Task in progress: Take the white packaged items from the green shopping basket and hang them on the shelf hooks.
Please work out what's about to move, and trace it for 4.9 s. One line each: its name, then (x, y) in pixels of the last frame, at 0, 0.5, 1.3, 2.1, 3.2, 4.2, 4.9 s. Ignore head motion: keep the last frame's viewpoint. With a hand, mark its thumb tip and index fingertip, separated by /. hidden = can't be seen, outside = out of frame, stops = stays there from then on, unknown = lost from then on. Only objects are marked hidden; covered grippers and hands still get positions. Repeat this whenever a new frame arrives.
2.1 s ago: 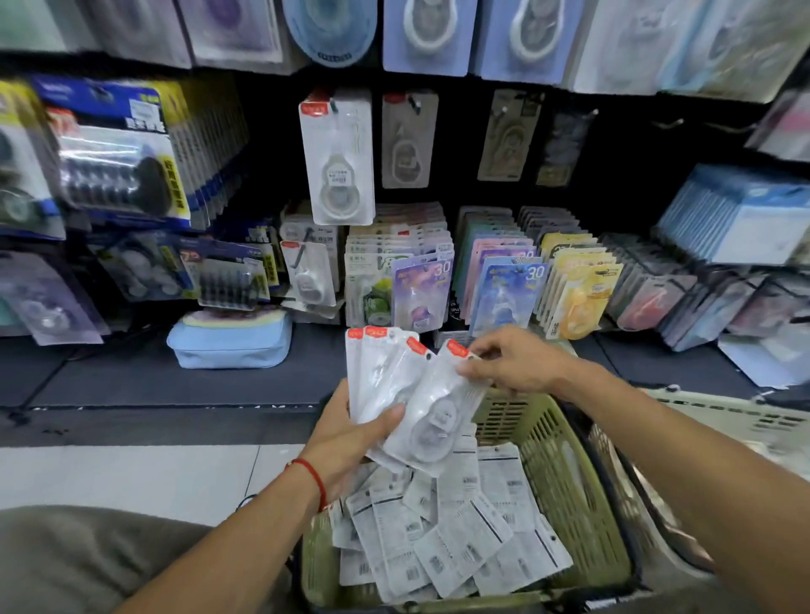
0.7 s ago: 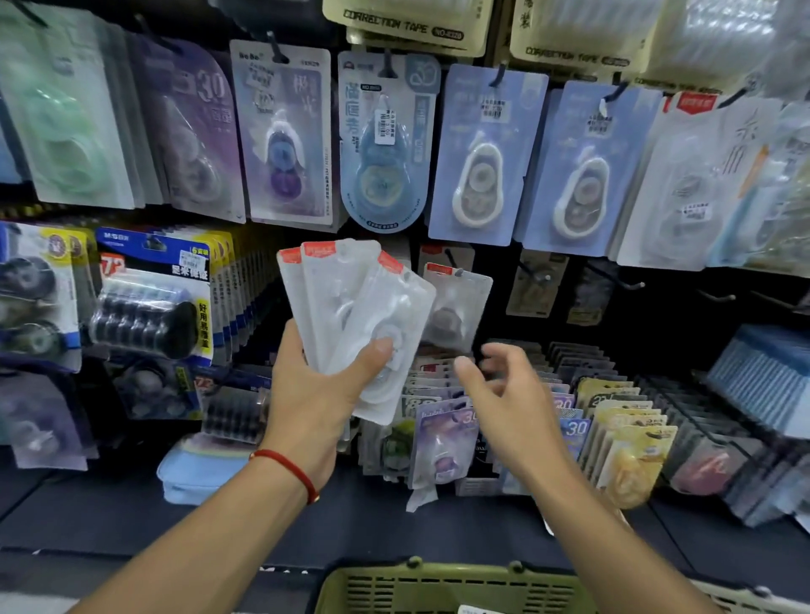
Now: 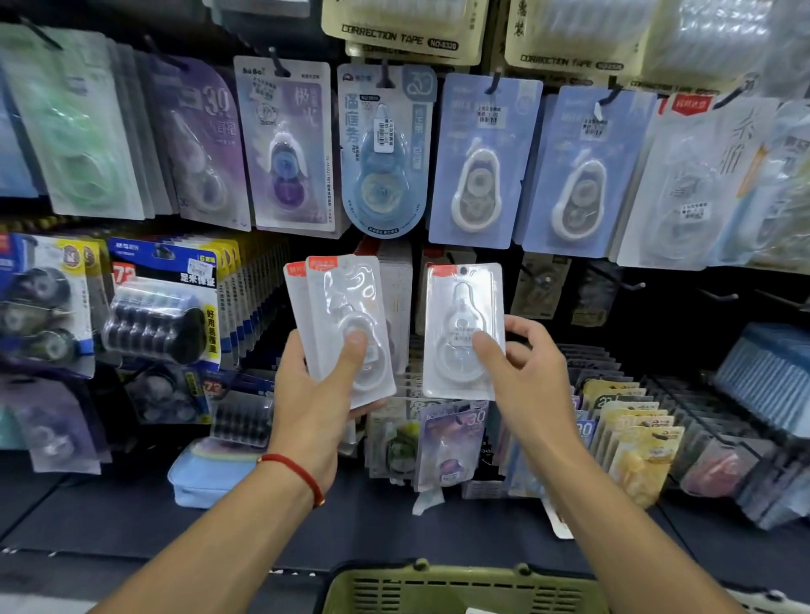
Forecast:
white correction tape pack: (463, 332) (457, 316) hidden hidden hidden hidden hidden
white correction tape pack: (352, 329) (389, 338) (465, 332) hidden hidden hidden hidden
white correction tape pack: (300, 310) (334, 319) (359, 335) (458, 334) (445, 292) (443, 304) (443, 304)
left hand: (360, 327)/(343, 313) (392, 339)/(373, 323) (360, 362)/(361, 343) (439, 395)/(417, 331) (386, 409)/(389, 339) outside outside
right hand: (478, 330)/(493, 319) (462, 343)/(480, 327) (477, 315)/(482, 307) (479, 334)/(471, 335) (445, 366)/(429, 323) outside outside

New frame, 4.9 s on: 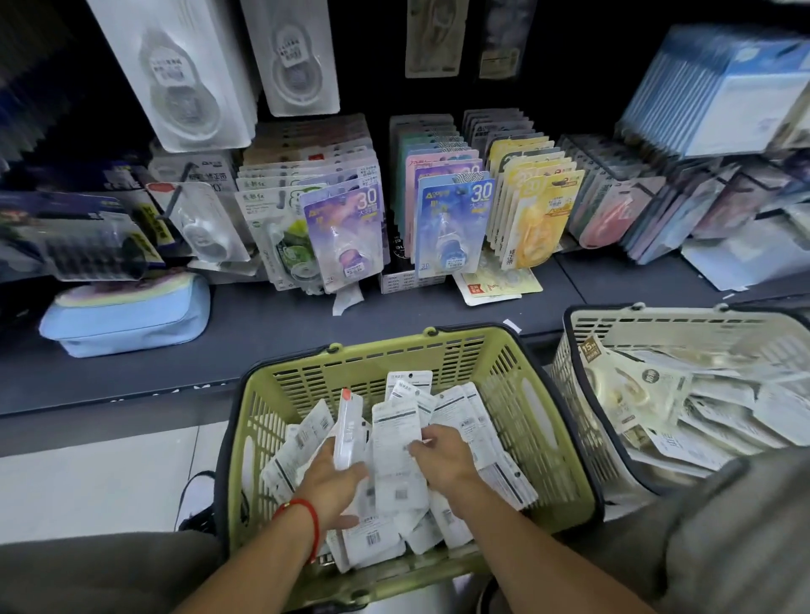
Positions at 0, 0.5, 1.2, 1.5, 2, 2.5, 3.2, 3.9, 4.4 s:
white correction tape pack: hidden hidden (372, 332) (303, 138) (281, 35) outside hidden hidden hidden
white correction tape pack: (399, 456) (349, 444) (312, 331) (211, 126) outside (202, 35) (283, 36) hidden hidden
white correction tape pack: (348, 430) (312, 434) (271, 324) (165, 118) outside (100, 31) (127, 62) (289, 64) (299, 51)
left hand: (365, 455)/(355, 430) (366, 475)/(349, 437) (348, 370)/(323, 318) (269, 192)/(234, 110) (145, 69)/outside (198, 74)/(157, 21) (156, 95)/(119, 42) (257, 138)/(219, 64) (256, 130)/(229, 44)
right hand: (410, 443)/(407, 438) (385, 423)/(424, 423) (387, 335)/(373, 319) (325, 151)/(331, 139) (296, 16)/(295, 19) (232, 36)/(250, 63) outside/(303, 0) (271, 30)/(282, 35) outside/(286, 14)

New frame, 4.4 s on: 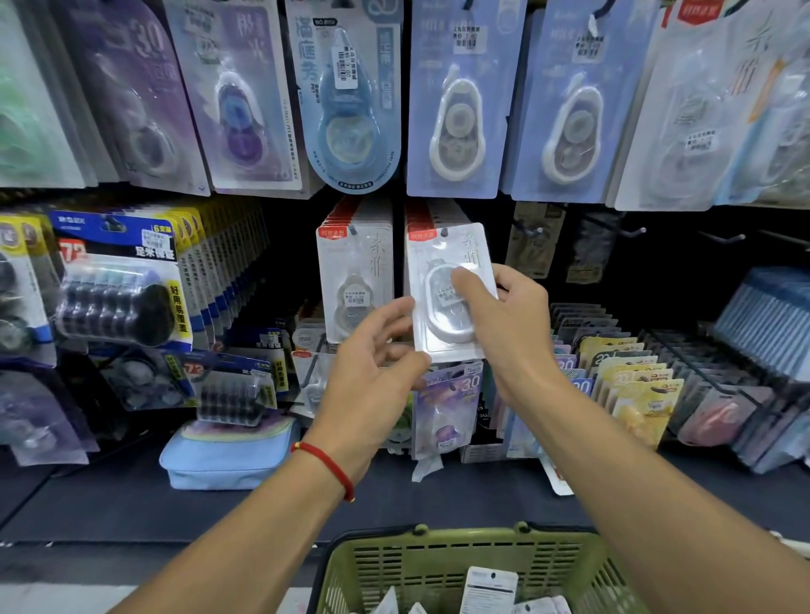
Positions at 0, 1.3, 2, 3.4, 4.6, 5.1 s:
white correction tape pack: (452, 292) (433, 303) (433, 303) (433, 303) hidden hidden
white correction tape pack: hidden hidden hidden outside (450, 291) (447, 286)
white correction tape pack: hidden hidden hidden outside (343, 323) (355, 305)
white correction tape pack: hidden hidden outside outside (297, 303) (298, 282)
left hand: (420, 354)/(414, 297) outside outside outside (354, 343)/(325, 299) (364, 329)/(335, 281)
right hand: (456, 268)/(453, 277) outside outside outside (461, 283)/(465, 281) (457, 295)/(475, 276)

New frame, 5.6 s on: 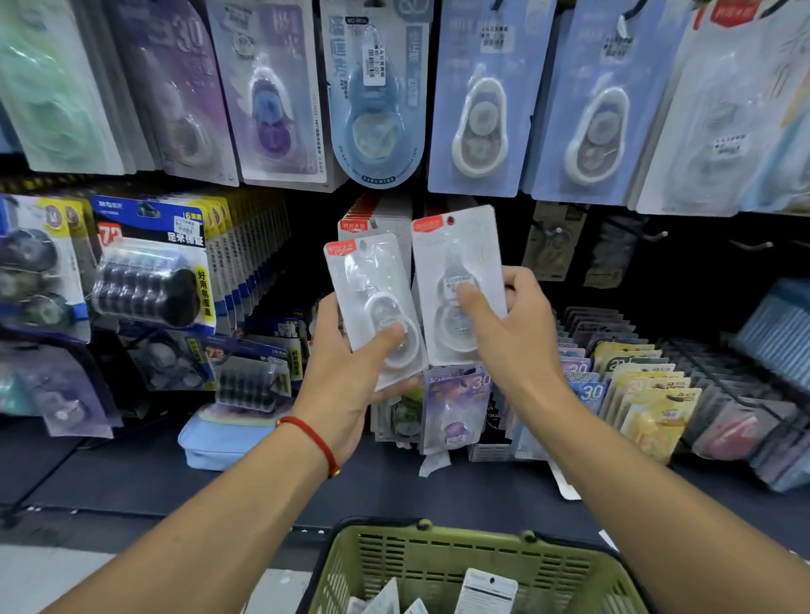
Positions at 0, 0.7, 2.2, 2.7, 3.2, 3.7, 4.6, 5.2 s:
white correction tape pack: (376, 310) (363, 299) (545, 302) (519, 284) stops
left hand: (404, 322)/(375, 287) (379, 320)/(365, 282) (454, 370)/(477, 299) (453, 413)/(468, 352) outside outside outside outside
right hand: (463, 280)/(477, 280) (461, 319)/(472, 276) (573, 298)/(589, 293) (561, 378)/(557, 360) outside outside outside outside

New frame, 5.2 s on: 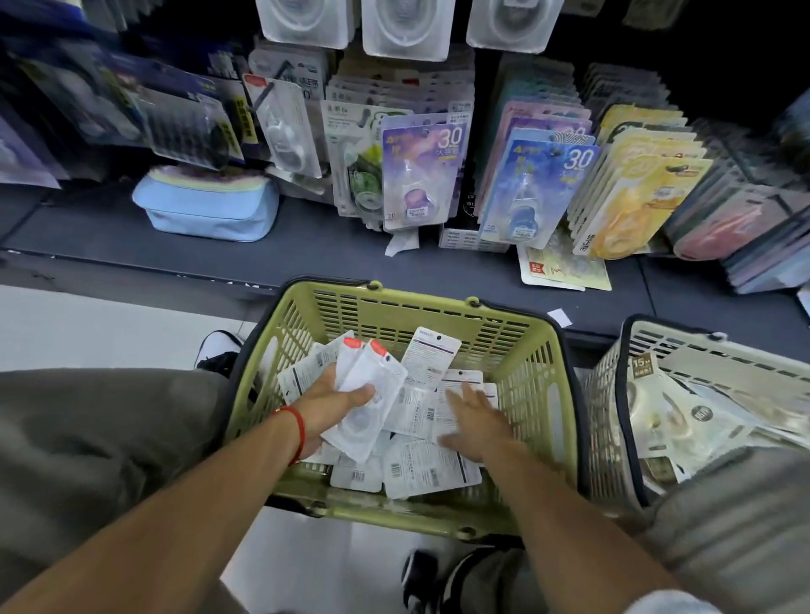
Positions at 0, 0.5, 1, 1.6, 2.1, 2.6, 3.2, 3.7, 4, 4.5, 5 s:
white correction tape pack: hidden (480, 367) (424, 247) outside outside outside hidden hidden hidden hidden hidden
white correction tape pack: (367, 400) (363, 385) (375, 224) (402, 11) (395, 0) outside outside outside hidden hidden hidden
white correction tape pack: (347, 363) (335, 353) (337, 224) outside outside outside outside outside outside outside outside
left hand: (375, 388)/(364, 365) (371, 367)/(357, 354) (401, 243)/(379, 215) outside outside (415, 72)/outside (408, 79)/outside (451, 81)/outside (463, 80)/outside (404, 69)/outside (390, 99)/outside
right hand: (441, 433)/(451, 387) (512, 349)/(508, 374) (457, 280)/(442, 280) outside outside (542, 24)/(546, 4) outside (516, 12)/outside outside (491, 66)/outside (503, 34)/outside

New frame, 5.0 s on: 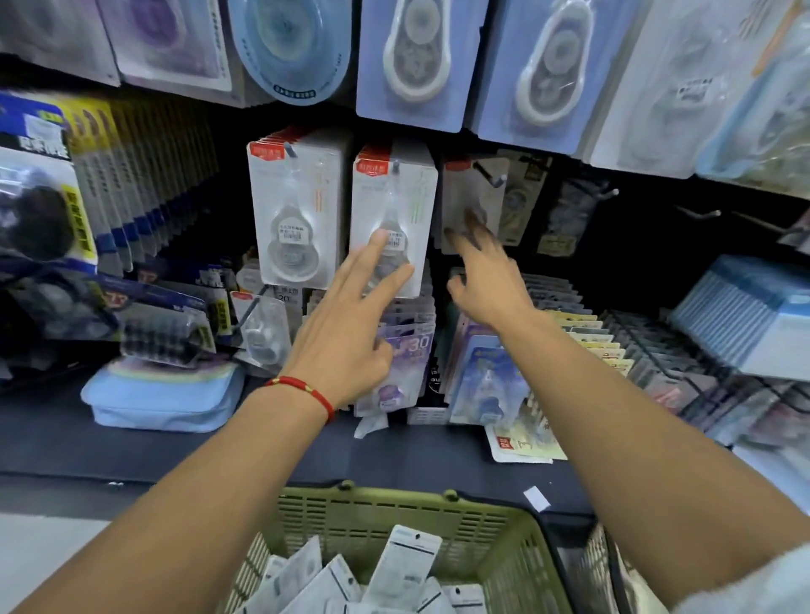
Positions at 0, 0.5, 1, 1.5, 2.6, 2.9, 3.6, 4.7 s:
white correction tape pack: (472, 203) (466, 272) stops
white correction tape pack: hidden hidden hidden hidden hidden outside (391, 591) (500, 256)
bunch of white correction tape packs: hidden hidden hidden (326, 581) outside outside (324, 584) (372, 285)
left hand: (374, 338)/(412, 262) (293, 546)/(325, 501) outside outside/(323, 562) outside/(328, 609) outside/(319, 606) (367, 601)/(360, 549) (396, 289)/(371, 251)
right hand: (458, 277)/(450, 231) (430, 482)/(419, 488) (415, 560)/(420, 573) (361, 561)/(359, 581) outside outside (406, 506)/(427, 545) (511, 274)/(514, 261)

